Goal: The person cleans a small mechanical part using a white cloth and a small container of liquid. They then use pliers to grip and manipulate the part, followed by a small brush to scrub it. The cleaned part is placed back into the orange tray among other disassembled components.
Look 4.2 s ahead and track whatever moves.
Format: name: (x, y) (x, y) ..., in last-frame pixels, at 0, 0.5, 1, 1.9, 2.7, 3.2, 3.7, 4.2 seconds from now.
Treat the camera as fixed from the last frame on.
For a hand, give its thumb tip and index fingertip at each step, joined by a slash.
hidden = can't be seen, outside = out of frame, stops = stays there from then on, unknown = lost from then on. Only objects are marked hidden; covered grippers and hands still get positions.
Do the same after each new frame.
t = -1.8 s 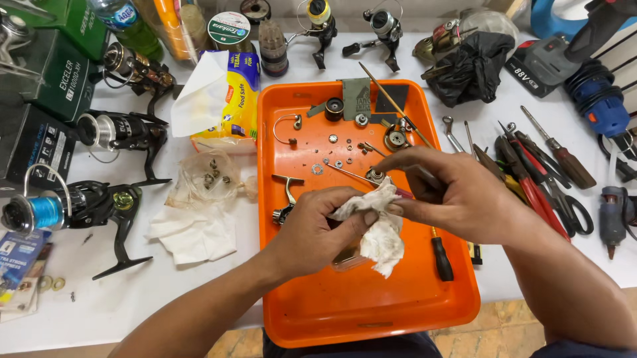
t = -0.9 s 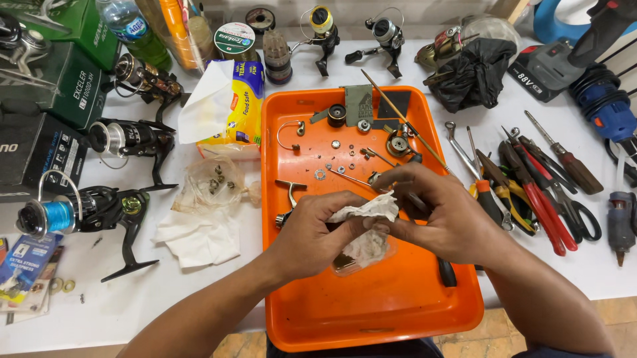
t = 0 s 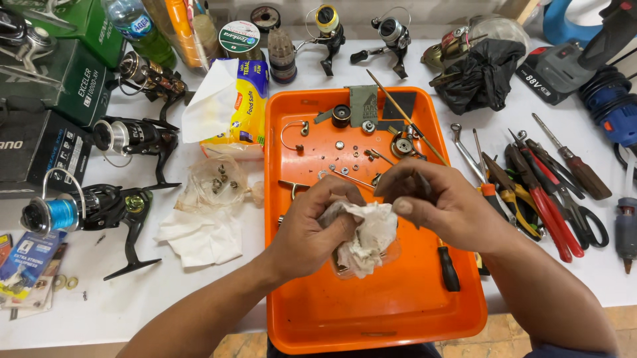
large stained white tissue: (365, 233) (361, 221) (367, 207) (355, 225) (365, 224) (368, 212) (371, 211) (349, 193)
black-handled pliers: (416, 187) (416, 198) (419, 187) (410, 202) (421, 184) (432, 175) (435, 174) (428, 216)
left hand: (359, 215)/(362, 200) (372, 227)/(367, 201) (364, 223)/(361, 186) (362, 195)/(355, 211) (365, 216)/(363, 216) (368, 227)/(369, 214) (373, 229)/(375, 208) (360, 198)/(358, 180)
right hand: (390, 202)/(378, 193) (384, 210)/(382, 198) (385, 199)/(381, 187) (370, 226)/(373, 178) (385, 204)/(383, 195) (393, 202)/(388, 182) (396, 194)/(394, 178) (430, 235)/(427, 216)

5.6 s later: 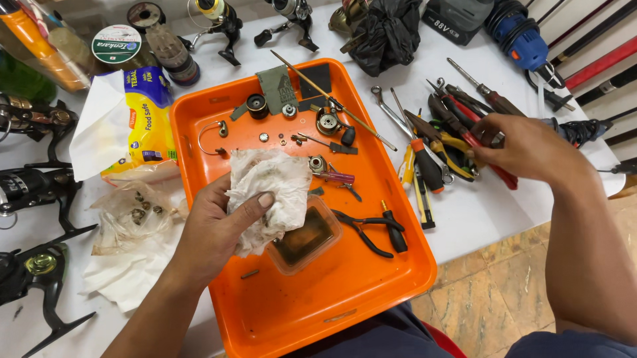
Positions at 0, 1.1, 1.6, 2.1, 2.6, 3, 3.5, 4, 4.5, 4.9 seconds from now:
large stained white tissue: (271, 195) (273, 196) (281, 200) (284, 206) (276, 204) (279, 209) (282, 213) (280, 240) (284, 260) (281, 263)
black-handled scissors: hidden (506, 157) (538, 145) (482, 168) (375, 213) (359, 211) (362, 214) (342, 236) (327, 236) (326, 242)
long red-handled pliers: (476, 142) (456, 138) stops
left hand: (270, 197)/(275, 181) (274, 201)/(278, 191) (281, 208)/(284, 196) (277, 212)/(283, 188) (270, 212)/(267, 154) (274, 218)/(262, 144) (275, 222)/(277, 160) (278, 252)/(292, 175) (287, 262)/(309, 215) (283, 260)/(303, 236)
right hand: (473, 151)/(477, 137) (514, 147)/(524, 150) (535, 162)/(542, 133) unknown

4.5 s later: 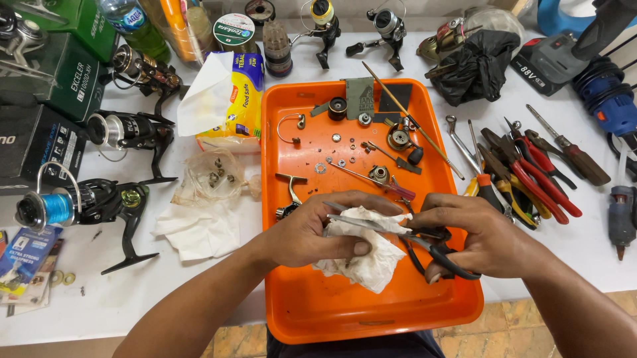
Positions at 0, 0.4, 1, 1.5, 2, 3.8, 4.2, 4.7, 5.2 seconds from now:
large stained white tissue: (366, 249) (365, 249) (351, 191) (354, 197) (366, 209) (525, 129) stops
small white tissue piece: hidden hidden hidden hidden (332, 184) (350, 180) (350, 181) (355, 178) (367, 200)
black-handled scissors: (414, 237) (413, 241) (542, 165) (524, 172) (532, 174) (615, 127) (543, 91) (511, 100) (511, 100)
left hand: (369, 250)/(396, 214) (370, 247)/(388, 232) (349, 183)/(351, 175) (355, 190)/(358, 178) (362, 204)/(363, 174) (351, 186)/(359, 187) (350, 187)/(358, 187) (350, 189)/(361, 190) (360, 213)/(371, 158)
right hand: (427, 284)/(408, 228) (429, 291)/(406, 234) (533, 191)/(553, 171) (523, 190)/(548, 177) (391, 216)/(396, 214) (636, 142)/outside (581, 100)/(563, 82) (539, 99)/(534, 85) (375, 212)/(367, 185)

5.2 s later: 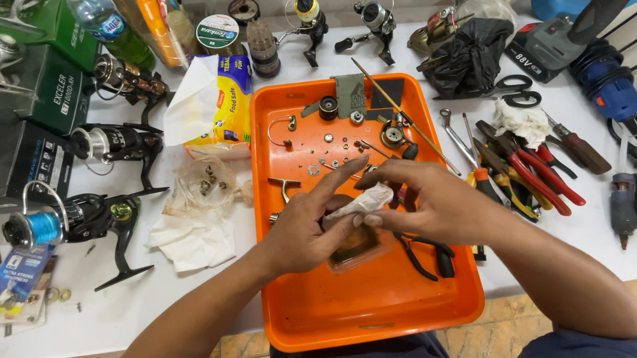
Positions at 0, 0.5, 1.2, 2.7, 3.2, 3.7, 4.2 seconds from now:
small white tissue piece: (362, 203) (379, 206) (341, 174) (343, 179) (351, 192) (348, 204) (351, 203)
black-handled pliers: (418, 251) (418, 251) (418, 251) (394, 219) (388, 191) (387, 194) (387, 197)
left hand: (356, 217)/(365, 159) (363, 219)/(360, 210) (341, 176)/(323, 183) (349, 189)/(347, 182) (355, 199)/(363, 178) (365, 203)/(366, 181) (357, 198)/(361, 187)
right hand: (371, 215)/(362, 187) (390, 203)/(379, 190) (451, 196)/(451, 179) (390, 235)/(394, 214) (381, 204)/(354, 168) (380, 191)/(352, 180) (378, 198)/(366, 182)

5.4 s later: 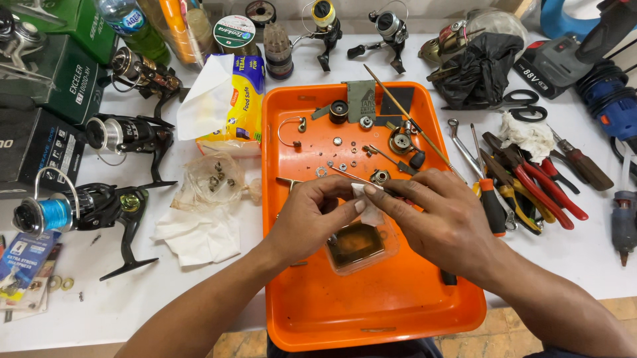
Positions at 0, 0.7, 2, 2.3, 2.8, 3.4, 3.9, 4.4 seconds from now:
small white tissue piece: (366, 203) (370, 208) (364, 203) (366, 207) (360, 200) (368, 212) (364, 210) (353, 200)
black-handled pliers: (396, 195) hidden (392, 203) (406, 212) (400, 214) (392, 217) (394, 214) hidden
left hand: (365, 203)/(371, 191) (368, 210)/(374, 196) (366, 205)/(371, 199) (369, 210)/(375, 199) (359, 199)/(356, 188) (365, 213)/(363, 196) (359, 212)/(359, 203) (360, 203)/(343, 198)
right hand: (393, 198)/(370, 194) (398, 214)/(371, 188) (393, 214)/(377, 187) (392, 221)/(371, 191) (388, 196)/(371, 186) (378, 223)/(376, 202) (394, 203)/(378, 208) (399, 202)/(359, 193)

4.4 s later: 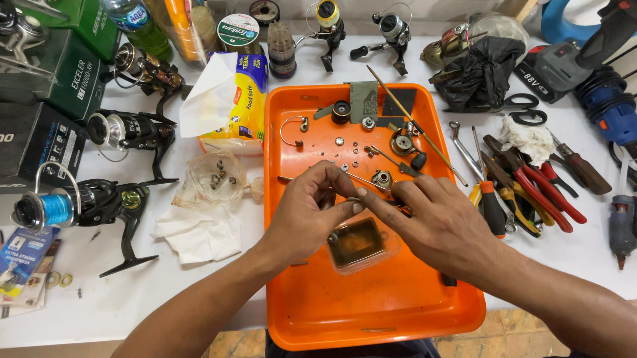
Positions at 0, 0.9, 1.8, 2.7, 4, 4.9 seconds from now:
small white tissue piece: (356, 200) (355, 186) (334, 201) (372, 215) (381, 224) (375, 218)
black-handled pliers: hidden hidden (380, 209) (409, 234) (417, 233) (409, 224)
left hand: (364, 203)/(346, 197) (330, 193)/(341, 159) (336, 202)/(332, 127) (365, 218)/(361, 200) (366, 221)/(376, 224) (365, 217)/(370, 218)
right hand: (402, 202)/(363, 193) (396, 198)/(359, 183) (374, 215)/(341, 199) (392, 229)/(377, 205) (403, 235)/(387, 223) (391, 228)/(377, 216)

